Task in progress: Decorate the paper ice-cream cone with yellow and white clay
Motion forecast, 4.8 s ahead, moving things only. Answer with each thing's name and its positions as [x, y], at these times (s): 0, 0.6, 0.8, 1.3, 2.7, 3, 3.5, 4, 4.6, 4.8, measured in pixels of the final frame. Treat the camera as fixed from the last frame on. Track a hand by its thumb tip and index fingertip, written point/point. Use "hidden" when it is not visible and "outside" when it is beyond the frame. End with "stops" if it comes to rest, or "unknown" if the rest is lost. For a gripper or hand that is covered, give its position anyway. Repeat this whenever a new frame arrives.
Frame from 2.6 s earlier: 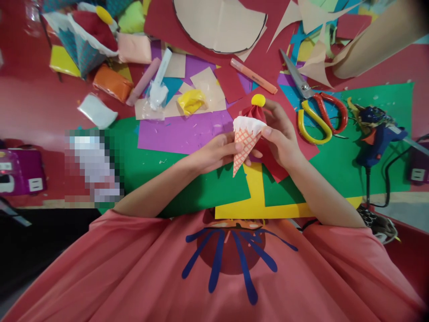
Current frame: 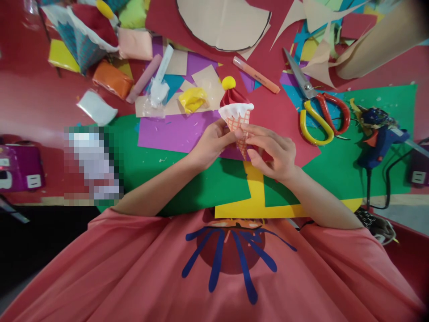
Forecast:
orange-checked paper ice-cream cone with red top: [237, 117] [238, 121] [238, 121] [238, 122] [237, 123] [240, 125] [239, 122] stops
left hand: [247, 131]/[243, 127] [251, 136]/[249, 136] [250, 137]/[247, 134] [249, 136]/[248, 134] [252, 138]/[245, 137] [253, 142]/[248, 137] [249, 137]/[250, 137] [251, 136]/[250, 135] stops
right hand: [249, 149]/[242, 143] [248, 150]/[237, 141] [249, 149]/[238, 139] [249, 147]/[243, 141] [252, 145]/[248, 150] [256, 147]/[250, 149] [260, 147]/[256, 144] [254, 147]/[247, 142] [253, 145]/[251, 151] [254, 145]/[252, 151]

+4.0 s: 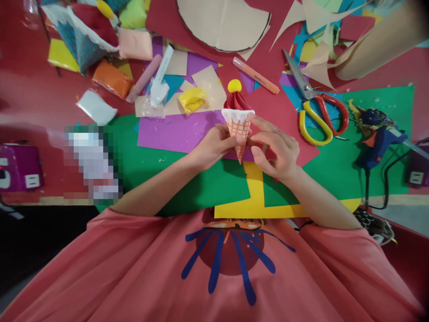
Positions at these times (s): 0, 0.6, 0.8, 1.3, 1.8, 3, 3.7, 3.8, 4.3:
right hand: [253, 147]/[246, 143] [253, 146]/[251, 152] [254, 145]/[251, 151] [256, 148]/[250, 150] [258, 145]/[254, 138] [249, 143]/[242, 136] [251, 144]/[247, 146] [251, 143]/[246, 145] [253, 143]/[250, 141]

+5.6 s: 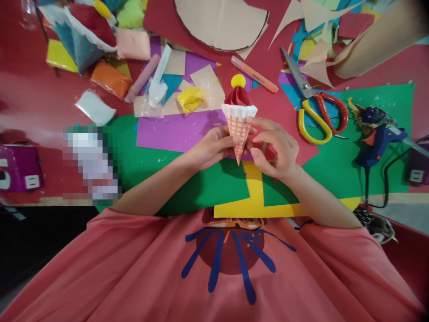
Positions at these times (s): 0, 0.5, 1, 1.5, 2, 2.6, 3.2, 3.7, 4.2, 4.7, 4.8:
orange-checked paper ice-cream cone with red top: [239, 118] [238, 117] [253, 123] [247, 124] [252, 130] [250, 130] [251, 131] [251, 129] [248, 122] [252, 129] [250, 128]
left hand: [245, 138]/[251, 139] [241, 129]/[246, 134] [248, 125]/[250, 142] [248, 139]/[255, 144] [255, 147]/[254, 146] [254, 149]/[251, 141] [249, 137]/[238, 132] [250, 145]/[233, 130] [245, 141]/[229, 130] [249, 148]/[238, 116] [249, 148]/[238, 111]
right hand: [252, 148]/[249, 144] [276, 130]/[275, 121] [271, 109]/[258, 102] [266, 120]/[250, 104] unknown

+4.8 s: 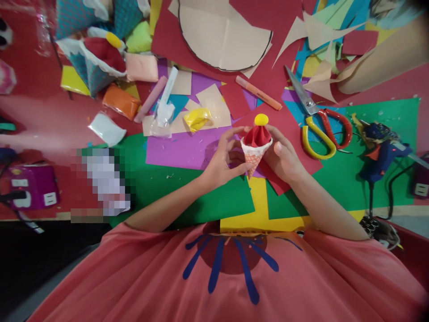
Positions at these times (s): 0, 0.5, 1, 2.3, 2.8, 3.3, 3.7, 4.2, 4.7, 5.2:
orange-checked paper ice-cream cone with red top: [255, 148] [248, 143] [247, 144] [245, 149] [242, 156] [256, 135] [250, 125] [141, 95] [121, 82] [125, 79]
left hand: [255, 168]/[244, 132] [251, 163]/[238, 128] [237, 149]/[237, 134] [238, 148]/[238, 141] [246, 157]/[235, 153] [252, 159]/[239, 138] [250, 155]/[236, 138] [154, 124]/[130, 108] [116, 100]/[107, 84] [120, 97]/[114, 80]
right hand: [272, 145]/[260, 127] [252, 155]/[255, 130] [250, 154]/[255, 130] [248, 157]/[251, 133] [243, 162]/[248, 137] [259, 146]/[267, 133] [261, 143]/[262, 133] [254, 150]/[260, 136] stops

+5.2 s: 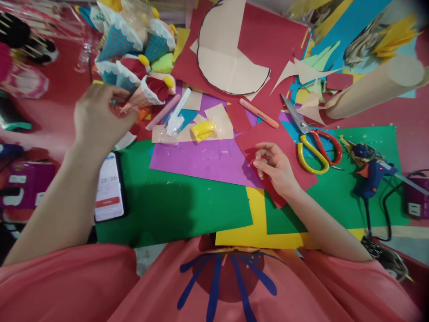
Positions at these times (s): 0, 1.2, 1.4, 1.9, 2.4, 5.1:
beige three-quarter paper circle: [228, 57] [234, 95] [244, 163] [246, 162] [239, 162] [235, 170]
scissors with yellow and red handles: [308, 132] [308, 132] [308, 132] [308, 132] [308, 132] [293, 205]
left hand: [138, 107]/[136, 94] [203, 66]/[213, 65] [220, 134]/[220, 127] [233, 161]/[229, 131] [222, 163]/[226, 145] [226, 173]/[225, 142]
right hand: [252, 161]/[257, 148] [279, 141]/[272, 142] [284, 136]/[266, 148] [255, 157]/[255, 163] [290, 149]/[288, 138] [288, 220]/[278, 207]

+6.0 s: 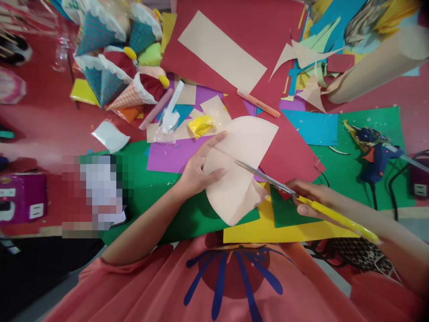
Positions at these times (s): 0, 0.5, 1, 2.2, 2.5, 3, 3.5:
beige three-quarter paper circle: [238, 166] [238, 167] [241, 169] [246, 172] [245, 173] [244, 176] [245, 178]
left hand: [229, 169]/[225, 133] [228, 171]/[225, 134] [230, 175]/[227, 137] [232, 170]/[233, 141] [234, 172]/[235, 143] [233, 172]/[234, 145] [235, 176]/[239, 147]

